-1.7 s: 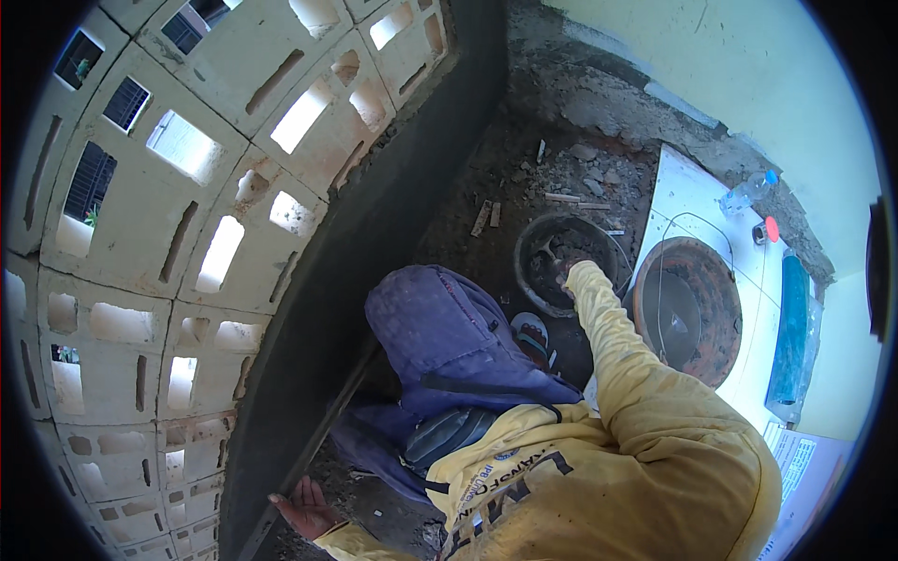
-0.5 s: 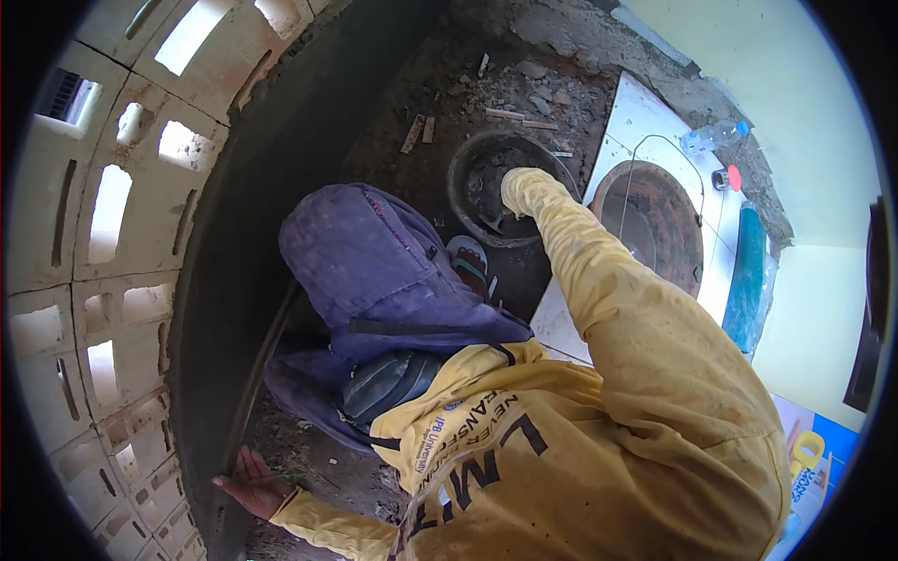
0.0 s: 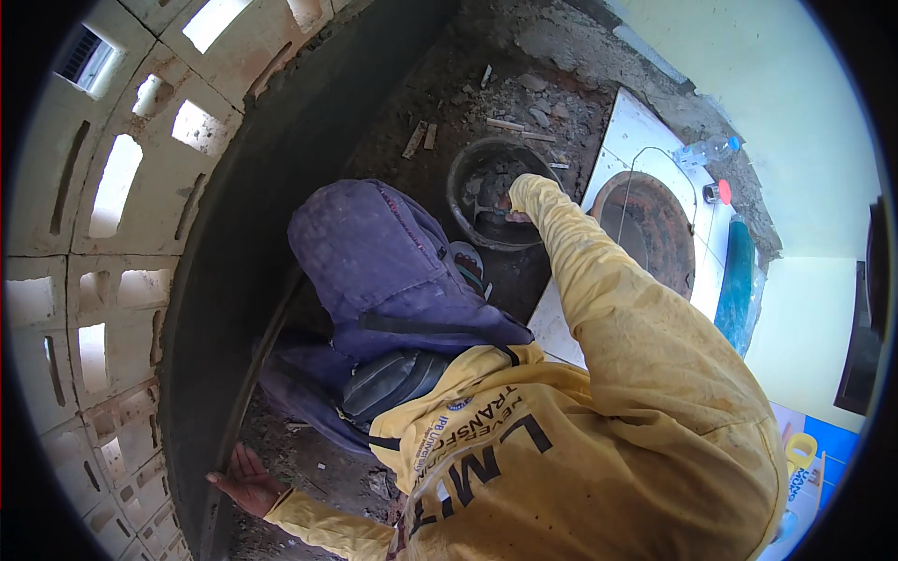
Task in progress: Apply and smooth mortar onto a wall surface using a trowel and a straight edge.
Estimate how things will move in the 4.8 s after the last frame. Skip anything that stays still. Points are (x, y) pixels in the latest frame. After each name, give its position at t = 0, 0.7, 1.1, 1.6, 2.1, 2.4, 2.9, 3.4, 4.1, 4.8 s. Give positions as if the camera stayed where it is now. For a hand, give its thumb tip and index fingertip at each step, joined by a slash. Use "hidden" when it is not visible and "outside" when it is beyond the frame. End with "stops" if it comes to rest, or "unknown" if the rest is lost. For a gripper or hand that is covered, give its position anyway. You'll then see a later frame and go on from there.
pointed steel trowel with blue handle: (487, 196) (479, 163) (375, 79) (351, 58) (351, 74) (348, 59) (382, 27) (379, 35) (446, 142) (482, 213)
long flat straight edge: (246, 397) (241, 390) (244, 395) (255, 399) (243, 397) (240, 398) (238, 398) (236, 391) (219, 387) (224, 389)
left hand: (209, 478)/(210, 463) (202, 480)/(203, 463) (203, 484)/(207, 468) (208, 495)/(212, 479) (197, 495)/(205, 477) (196, 497)/(204, 478) (191, 495)/(199, 477) (185, 491)/(193, 473) (173, 481)/(176, 467) (182, 478)/(181, 466)
right hand: (501, 205)/(499, 199) (489, 199)/(486, 203) (391, 126)/(403, 112) (367, 87)/(377, 75) (373, 113)/(378, 98) (377, 92)/(378, 79) (392, 66)/(402, 56) (386, 74)/(397, 65) (467, 183)/(478, 171) (506, 224)/(510, 215)

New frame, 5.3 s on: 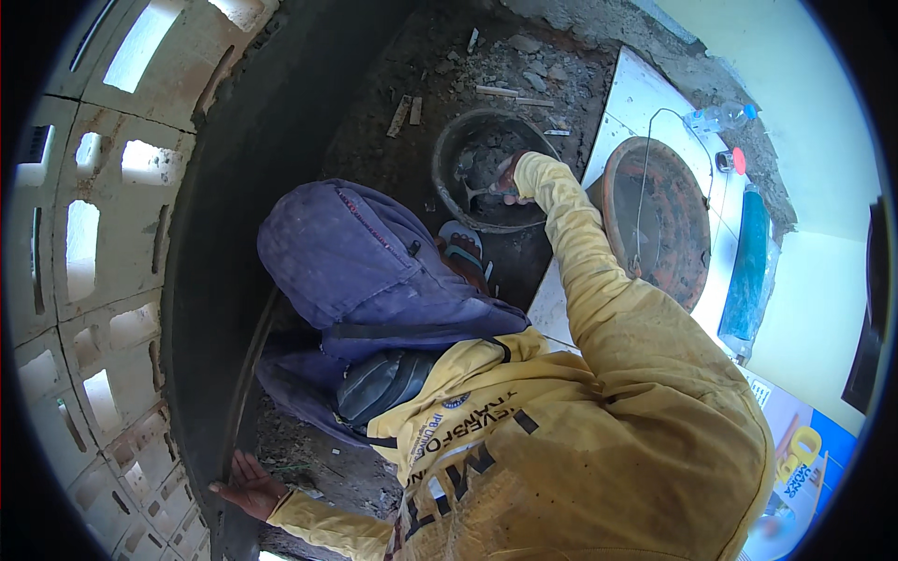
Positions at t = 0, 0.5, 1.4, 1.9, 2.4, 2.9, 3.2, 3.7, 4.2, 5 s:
pointed steel trowel with blue handle: (483, 177) (480, 159) (485, 146) (457, 121) outside outside outside outside (356, 13) (447, 69)
left hand: (210, 486)/(224, 461) (212, 484)/(220, 462) (208, 485)/(216, 466) (209, 495)/(225, 466) (210, 505)/(230, 477) (217, 517)/(229, 489) (218, 517)/(231, 493) (215, 515)/(230, 486) (216, 508)/(228, 481) (217, 496)/(222, 475)
right hand: (497, 189)/(501, 189) (488, 180)/(487, 173) (491, 179)/(490, 182) (446, 166)/(455, 162) (385, 7)/outside outside outside (412, 15)/(410, 1) (405, 34)/(401, 18) (479, 104)/(498, 91)

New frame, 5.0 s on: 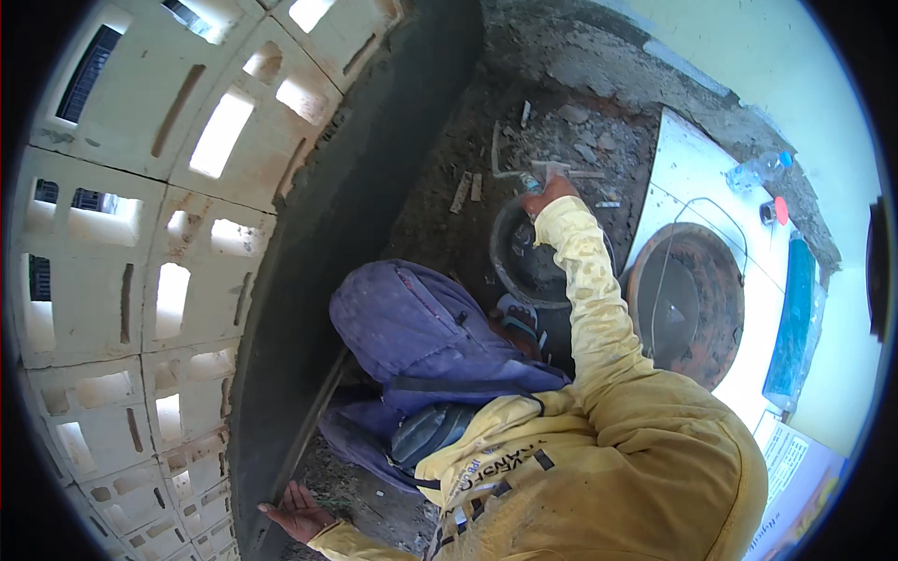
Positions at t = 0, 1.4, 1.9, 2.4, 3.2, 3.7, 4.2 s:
pointed steel trowel with blue handle: (495, 158) (550, 219) (536, 224) (447, 172) (400, 134) (436, 71) (414, 62)
long flat straight edge: (312, 428) (317, 408) (311, 415) (317, 405) (311, 424) (307, 424) (301, 423)
right hand: (525, 193)/(543, 176) (545, 247)/(552, 242) (544, 255)/(549, 253) (468, 213)/(478, 199) (426, 165)/(434, 150) (444, 107)/(454, 97) (440, 94)/(446, 80)

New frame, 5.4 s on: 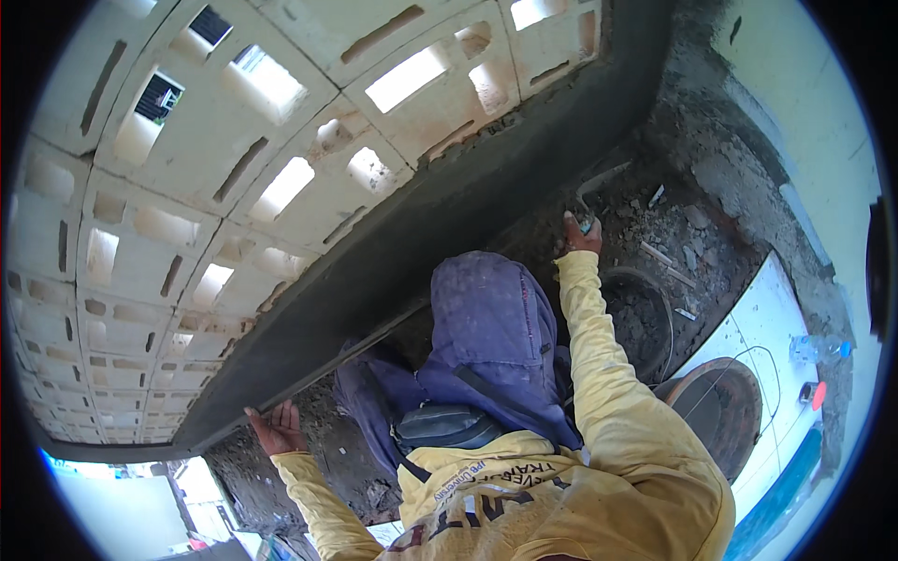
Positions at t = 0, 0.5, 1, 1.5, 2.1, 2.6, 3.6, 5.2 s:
pointed steel trowel with blue handle: (595, 184) (609, 160) (632, 135) (635, 116) (649, 144) (546, 135) (244, 422) (149, 431)
long flat straight edge: (376, 337) (390, 294) (426, 235) (439, 215) (427, 253) (321, 360) (206, 483) (160, 459)
left hand: (248, 410)/(259, 398) (299, 350)/(321, 336) (332, 294)/(359, 281) (340, 272)/(371, 263) (349, 297)/(364, 284) (301, 364)/(309, 351) (189, 506)/(176, 486) (158, 466)/(156, 457)
right hand: (569, 211)/(580, 214) (568, 181)/(580, 182) (593, 140)/(593, 141) (601, 109)/(595, 114) (624, 141)/(615, 144) (563, 195)/(560, 172) (246, 405)/(230, 400) (146, 414)/(127, 410)

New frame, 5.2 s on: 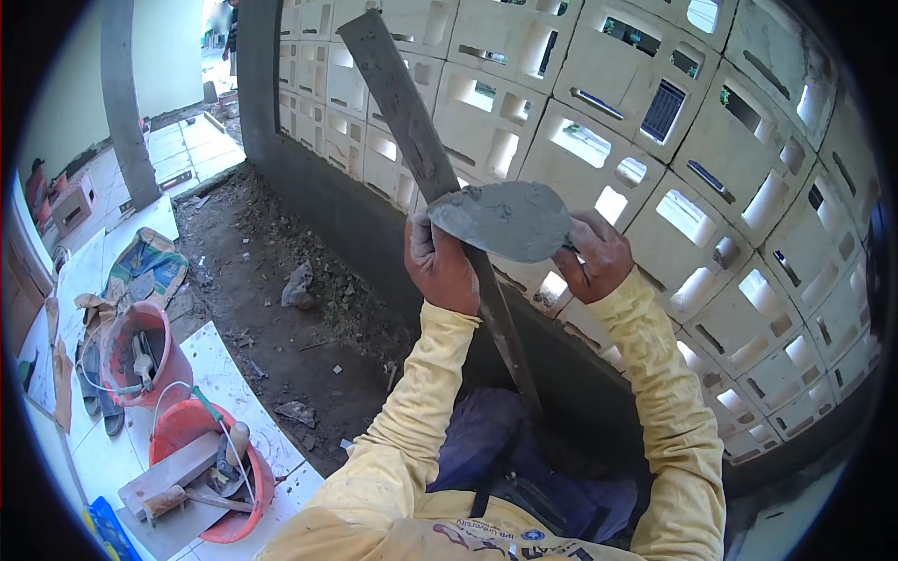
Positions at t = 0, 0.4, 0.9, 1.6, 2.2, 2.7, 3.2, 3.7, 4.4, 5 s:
pointed steel trowel with blue handle: (508, 222) (489, 76) (573, 346) (503, 273) (532, 364) (529, 320) (534, 236) (588, 301) (500, 372) (462, 291)
long flat straight edge: (456, 224) (491, 241) (437, 286) (475, 287) (477, 297) (469, 277) (487, 270) (457, 299) (430, 292) (399, 237)
left hand: (441, 214)/(451, 212) (479, 244)/(486, 247) (349, 222)/(361, 205) (449, 267)/(459, 277) (433, 251)/(440, 237) (432, 245)/(444, 239) (453, 248)/(471, 226) (403, 242)/(434, 245) (383, 261)/(418, 259) (400, 273)/(419, 263)
right hand: (550, 236)/(555, 204) (541, 147)/(553, 115) (569, 390)/(582, 378) (494, 352)/(517, 327) (558, 387)/(564, 371) (575, 332)/(574, 308) (574, 268)/(575, 240) (570, 361)/(579, 349) (498, 432)/(512, 414) (458, 373)/(481, 341)

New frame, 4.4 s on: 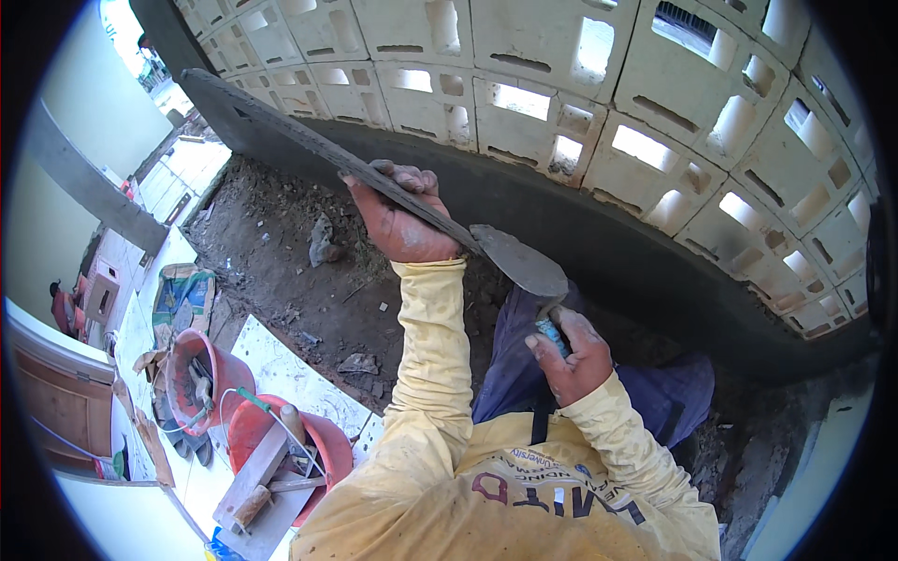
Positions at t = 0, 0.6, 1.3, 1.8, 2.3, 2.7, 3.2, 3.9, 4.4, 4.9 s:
pointed steel trowel with blue handle: (526, 268) (429, 188) (646, 221) (738, 389) (755, 389) (765, 372) (766, 369) (772, 366) stops
long flat straight edge: (407, 201) (355, 154) (493, 249) (612, 307) (673, 306) (691, 297) (697, 288) stops
left hand: (342, 188)/(380, 169) (369, 192)/(392, 173) (336, 182)/(376, 178) (454, 194)/(488, 204) (575, 255)/(591, 252) (617, 255)/(624, 261) (637, 240)/(634, 253) stops
right hand: (538, 343)/(553, 316) (454, 292)/(474, 243) (606, 295)/(627, 282) (709, 359)/(704, 367) (750, 357)/(746, 359) (770, 345)/(764, 346) (772, 338)/(764, 336) (773, 333)/(767, 332) stops

